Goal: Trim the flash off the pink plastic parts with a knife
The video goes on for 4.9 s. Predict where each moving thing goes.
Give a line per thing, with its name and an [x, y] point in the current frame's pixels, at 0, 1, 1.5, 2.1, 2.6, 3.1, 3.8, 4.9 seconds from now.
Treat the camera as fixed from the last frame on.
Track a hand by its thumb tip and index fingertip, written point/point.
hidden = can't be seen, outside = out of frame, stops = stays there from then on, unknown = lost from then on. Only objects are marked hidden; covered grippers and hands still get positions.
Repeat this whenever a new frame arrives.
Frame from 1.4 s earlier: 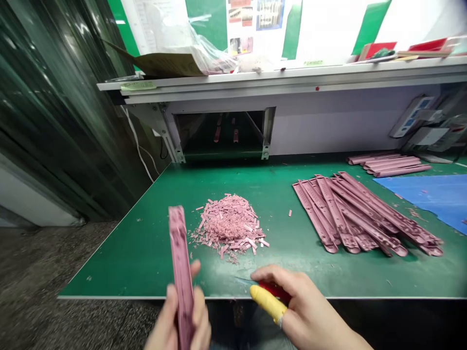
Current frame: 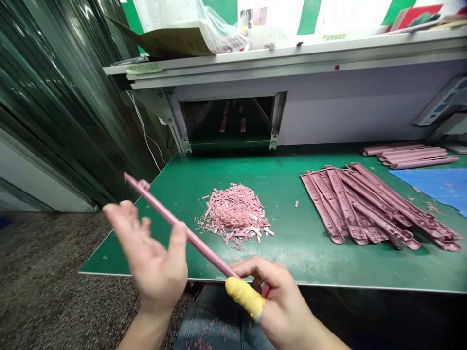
red-handled trimming knife: [264, 290] [250, 274] [253, 260] [250, 257] [259, 267] [258, 278] [223, 283] [237, 329]
long pink plastic part: [182, 229] [170, 233] [173, 296] [196, 298] [185, 238] [180, 234] [204, 246] [206, 239]
left hand: [189, 230]/[152, 198] [197, 271]/[226, 257] [214, 294]/[233, 262] [221, 294]/[232, 254] [199, 270]/[226, 260] [197, 268]/[230, 261] [208, 215]/[211, 215] [211, 216]/[213, 210]
right hand: [228, 289]/[228, 285] [238, 281]/[254, 279] [241, 269]/[249, 263] [243, 254]/[248, 260] [245, 304]/[246, 266] [243, 306]/[244, 295] [195, 342]/[226, 297] outside/[220, 329]

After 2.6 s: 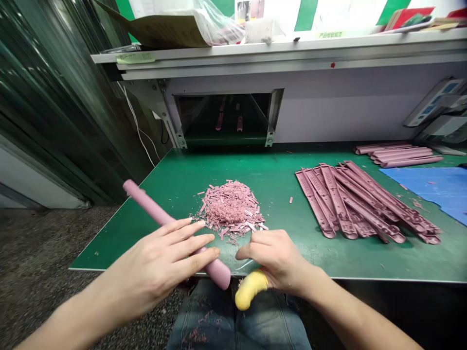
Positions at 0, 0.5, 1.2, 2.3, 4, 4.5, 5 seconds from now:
red-handled trimming knife: [252, 262] [251, 273] [216, 279] [229, 322] [377, 194] [238, 135] [306, 131]
long pink plastic part: [177, 234] [173, 231] [198, 242] [199, 235] [360, 192] hidden hidden
long pink plastic part: [240, 123] [240, 123] [240, 123] [240, 123] [240, 123] [234, 121] [231, 154]
left hand: [192, 266]/[219, 256] [189, 264]/[223, 257] [201, 211]/[205, 211] [205, 213]/[207, 207] unknown
right hand: [237, 298]/[239, 262] [234, 300]/[237, 290] [187, 336]/[219, 292] [225, 346]/[213, 323] [369, 196]/[369, 201] [238, 136]/[242, 132] [269, 145]/[270, 143]

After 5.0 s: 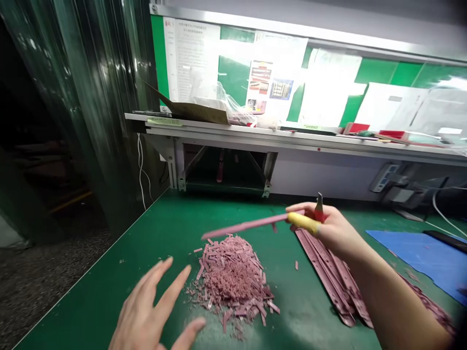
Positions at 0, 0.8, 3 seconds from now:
red-handled trimming knife: [319, 210] [272, 294] [288, 332]
long pink plastic part: [252, 225] outside outside
left hand: [190, 309]/[186, 268] [240, 332]/outside outside/[229, 347]
right hand: [286, 216]/[283, 211] [263, 299]/[255, 297] outside/[269, 347]

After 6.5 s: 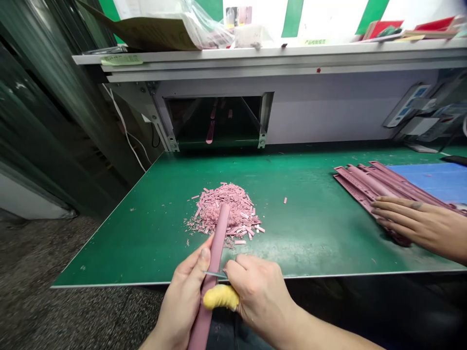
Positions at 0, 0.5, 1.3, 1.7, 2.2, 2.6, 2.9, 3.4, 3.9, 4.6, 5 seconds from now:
red-handled trimming knife: [225, 276] [222, 274] [219, 271] hidden hidden hidden [238, 275] [218, 289] [232, 300] [249, 255] [236, 270]
long pink plastic part: [210, 280] [191, 268] [204, 290] [192, 277] [207, 281] [205, 275] [173, 274] [126, 261] [110, 243] [171, 254] [164, 230]
left hand: [212, 247]/[217, 236] [203, 235]/[203, 223] [216, 245]/[215, 228] [199, 225]/[202, 213] [212, 260]/[218, 242] [207, 254]/[210, 241] [156, 223]/[171, 221] [146, 308]/[159, 261] [63, 221]/[88, 195] [181, 269]/[210, 248] [179, 278]/[221, 263]
right hand: [211, 288]/[233, 288] [228, 279]/[227, 262] [206, 285]/[226, 277] outside/[216, 302] [212, 256]/[236, 237] [219, 258]/[229, 249] [233, 283]/[220, 268] [220, 295]/[213, 288] [210, 321]/[209, 291] [251, 264]/[241, 272] [221, 285]/[238, 273]

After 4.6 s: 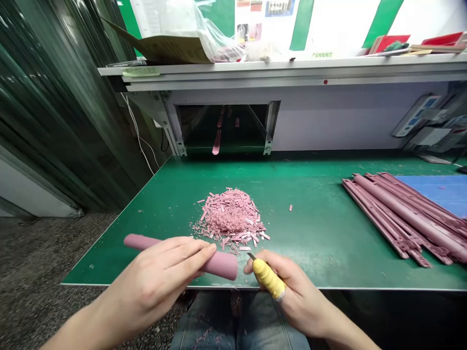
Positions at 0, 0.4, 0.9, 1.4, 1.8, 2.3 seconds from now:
red-handled trimming knife: [256, 261] [243, 275] [246, 282] [244, 269] [244, 262] [254, 272]
long pink plastic part: [181, 255] [176, 231] [163, 304] [192, 304] [192, 304] [185, 239]
left hand: [189, 271]/[220, 251] [189, 279]/[230, 267] [190, 300]/[212, 274] [204, 301]/[215, 266] [209, 299]/[225, 260] [192, 278]/[225, 272]
right hand: [259, 270]/[248, 278] [229, 290]/[244, 279] [248, 279]/[253, 287] [241, 268]/[249, 277] [234, 262]/[248, 265] [247, 309]/[244, 272]

